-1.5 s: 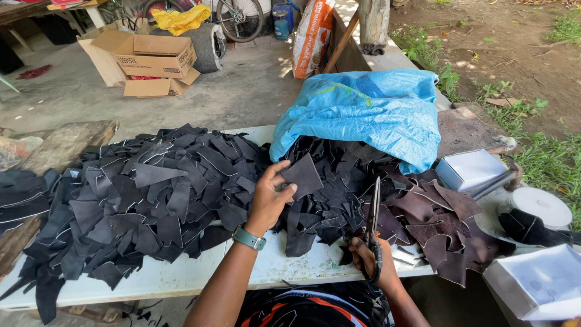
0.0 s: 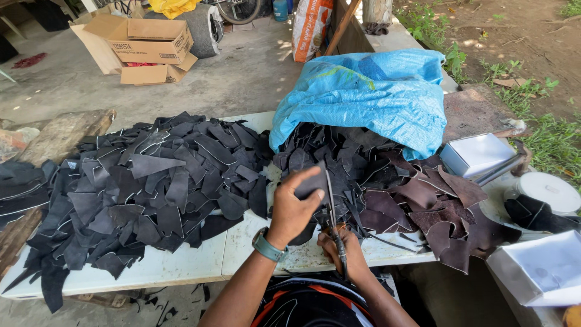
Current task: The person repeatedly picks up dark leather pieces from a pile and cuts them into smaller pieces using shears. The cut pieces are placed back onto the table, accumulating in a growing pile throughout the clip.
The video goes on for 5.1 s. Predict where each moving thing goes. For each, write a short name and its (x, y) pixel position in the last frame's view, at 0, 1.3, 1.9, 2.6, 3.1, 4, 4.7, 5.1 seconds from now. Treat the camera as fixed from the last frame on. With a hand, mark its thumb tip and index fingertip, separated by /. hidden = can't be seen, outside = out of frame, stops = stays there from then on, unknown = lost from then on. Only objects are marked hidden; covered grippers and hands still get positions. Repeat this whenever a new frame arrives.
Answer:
large metal shears: (334, 227) (387, 215) (380, 218) (381, 220) (353, 223) (330, 227) stops
pointed dark leather piece: hidden hidden hidden (341, 160) (312, 164) (306, 164) (310, 177) (316, 193)
left hand: (321, 192)/(318, 170) (174, 178)/(162, 173) (329, 190)/(347, 186) (337, 166)/(332, 155) (311, 180)/(309, 151) (315, 191)/(313, 162) (313, 188)/(310, 161) (319, 198)/(318, 171)
right hand: (323, 239)/(323, 243) (369, 219)/(365, 230) (363, 222)/(358, 234) (364, 225)/(360, 235) (342, 233)/(335, 241) (321, 245)/(321, 248) stops

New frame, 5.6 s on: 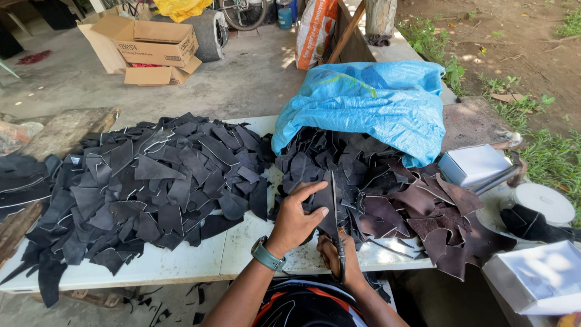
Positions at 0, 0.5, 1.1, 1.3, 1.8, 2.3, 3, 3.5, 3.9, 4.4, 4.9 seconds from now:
large metal shears: (337, 229) (340, 224) (376, 222) (374, 222) (378, 225) (375, 221) (393, 202) (373, 199) (326, 243) (326, 229) (327, 227)
pointed dark leather piece: (322, 204) (328, 217) (168, 188) hidden hidden hidden hidden hidden hidden hidden hidden
large jagged dark leather piece: hidden hidden hidden hidden hidden (319, 177) (329, 179) (319, 165) (286, 142) (302, 148) (305, 163)
left hand: (325, 210)/(326, 183) (330, 220)/(332, 194) (177, 182)/(162, 175) (236, 190)/(233, 184) (324, 191)/(328, 188) (312, 162)/(307, 161) (311, 195)/(316, 184) (316, 188)/(316, 163) (297, 170)/(290, 144) (310, 181)/(308, 156) (314, 193)/(312, 168)
right hand: (322, 241)/(319, 247) (322, 235)/(325, 246) (359, 224)/(354, 237) (358, 226)/(354, 238) (361, 230)/(356, 241) (357, 226)/(353, 236) (359, 192)/(358, 192) (338, 209)/(333, 210) (318, 261)/(320, 265) (314, 239)/(317, 238) (317, 240)/(317, 244)

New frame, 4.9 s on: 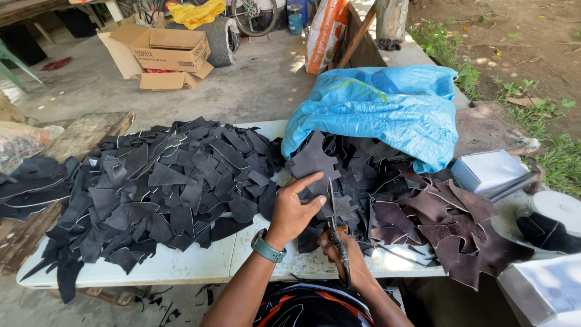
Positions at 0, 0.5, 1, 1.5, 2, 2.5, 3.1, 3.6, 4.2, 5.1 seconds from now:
large metal shears: (335, 231) (334, 231) (338, 231) (342, 233) (347, 236) (354, 236) (374, 227) (395, 223) (394, 224) (373, 226)
large jagged dark leather piece: (313, 166) (317, 180) (321, 191) (325, 199) (333, 210) (341, 222) (258, 167) (173, 169) stops
long dark leather strip: hidden hidden hidden hidden hidden hidden hidden hidden (354, 184) (312, 186)
left hand: (322, 196)/(321, 171) (323, 198)/(322, 173) (331, 211)/(330, 183) (331, 205)/(331, 177) (339, 218)/(342, 189) (347, 228)/(349, 202) (237, 156)/(229, 142) (267, 192)/(264, 184) (340, 177)/(345, 176) (308, 197)/(302, 173)
right hand: (325, 243)/(324, 247) (323, 245)/(322, 248) (328, 242)/(323, 244) (328, 244)/(325, 246) (331, 245)/(331, 251) (338, 243)/(336, 253) (356, 229)/(353, 242) (376, 224)/(371, 235) (376, 225)/(369, 237) (353, 228)/(350, 239)

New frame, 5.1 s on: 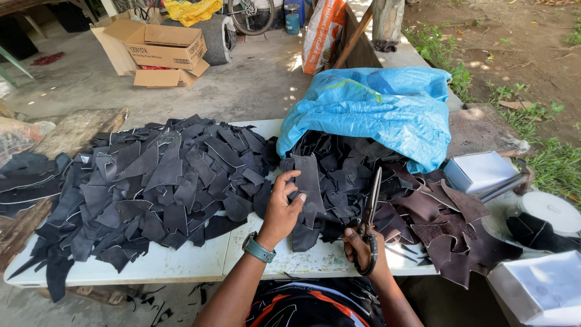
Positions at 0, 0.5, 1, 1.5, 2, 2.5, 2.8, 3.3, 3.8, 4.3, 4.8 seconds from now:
large metal shears: (368, 225) (351, 237) (357, 223) (373, 194) (360, 235) (334, 236) (328, 233) (328, 231) (330, 233) (328, 237) (333, 242)
long dark leather strip: (309, 186) (309, 204) (310, 204) (325, 235) (308, 187) (303, 166) (309, 165) (308, 164) (315, 176) (313, 188) (319, 202)
left hand: (304, 197)/(298, 173) (308, 206)/(305, 193) (308, 207)/(302, 192) (319, 252)/(316, 217) (306, 209)/(294, 174) (309, 190)/(304, 163) (317, 190)/(313, 161) (316, 188)/(311, 161) (322, 199)/(318, 172) (317, 194)/(316, 164) (324, 210)/(324, 181)
right hand: (348, 228)/(345, 239) (334, 240)/(339, 255) (328, 232)/(332, 231) (349, 203)/(348, 203) (338, 237)/(336, 246) (322, 247)/(322, 248) (316, 241)/(319, 244) (316, 243)/(321, 252) (320, 245)/(317, 246) (319, 250)/(316, 250) (321, 249)/(319, 253)

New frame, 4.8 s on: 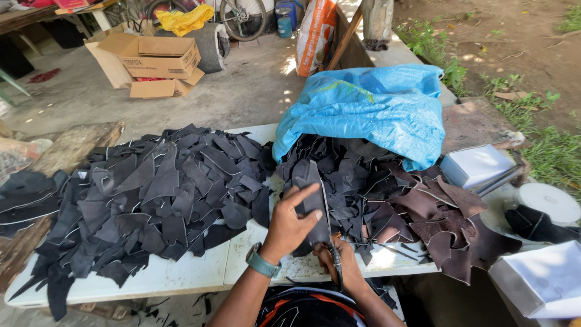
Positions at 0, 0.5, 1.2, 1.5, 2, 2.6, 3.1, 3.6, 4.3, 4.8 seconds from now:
large metal shears: (332, 242) (334, 243) (336, 238) (336, 236) (339, 231) (385, 219) (381, 223) (382, 224) (371, 196) (373, 200)
long dark leather strip: (314, 203) (317, 209) (323, 223) (324, 223) (328, 233) (173, 173) stops
star-shaped dark leather piece: hidden hidden hidden hidden hidden hidden hidden (352, 176) (330, 185) (336, 197)
left hand: (319, 211)/(318, 182) (316, 202)/(317, 177) (323, 214)/(325, 187) (323, 213)/(324, 187) (328, 223)/(330, 197) (199, 198)/(184, 183) (331, 181)/(325, 171) (342, 172)/(337, 175) (317, 200)/(315, 199) (324, 209)/(327, 208)
right hand: (320, 250)/(318, 253) (321, 252)/(319, 258) (323, 244)/(325, 255) (323, 243)/(326, 258) (325, 238)/(326, 244) (371, 223)/(365, 234) (365, 227)/(360, 238) (366, 227)/(360, 238) (355, 207)/(343, 211) (336, 214)/(337, 211)

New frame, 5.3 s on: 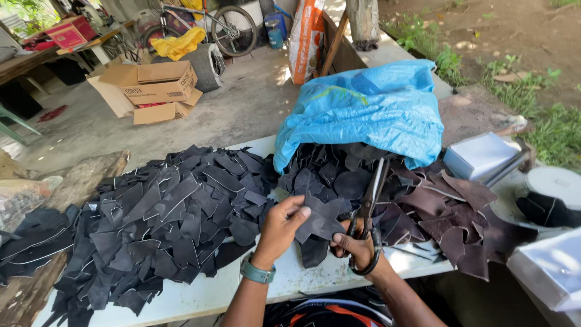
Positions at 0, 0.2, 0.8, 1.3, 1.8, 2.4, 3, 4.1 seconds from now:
large metal shears: (366, 214) (373, 213) (334, 240) (331, 244) (336, 241) (338, 242) (345, 244) (377, 230)
star-shaped dark leather piece: (320, 218) (325, 208) (299, 182) (300, 188) (309, 196) (312, 209) (323, 231) hidden
left hand: (308, 209)/(311, 198) (326, 229)/(306, 199) (304, 200)/(302, 181) (313, 204)/(308, 184) (320, 214)/(316, 192) (314, 206)/(309, 183) (327, 226)/(325, 204) (301, 204)/(294, 195)
right hand: (336, 233)/(336, 236) (336, 227)/(335, 233) (325, 257)/(326, 261) (319, 253)/(325, 259) (328, 254)/(326, 256) (329, 257)/(328, 262) (334, 256)/(336, 260) (362, 233)/(359, 244)

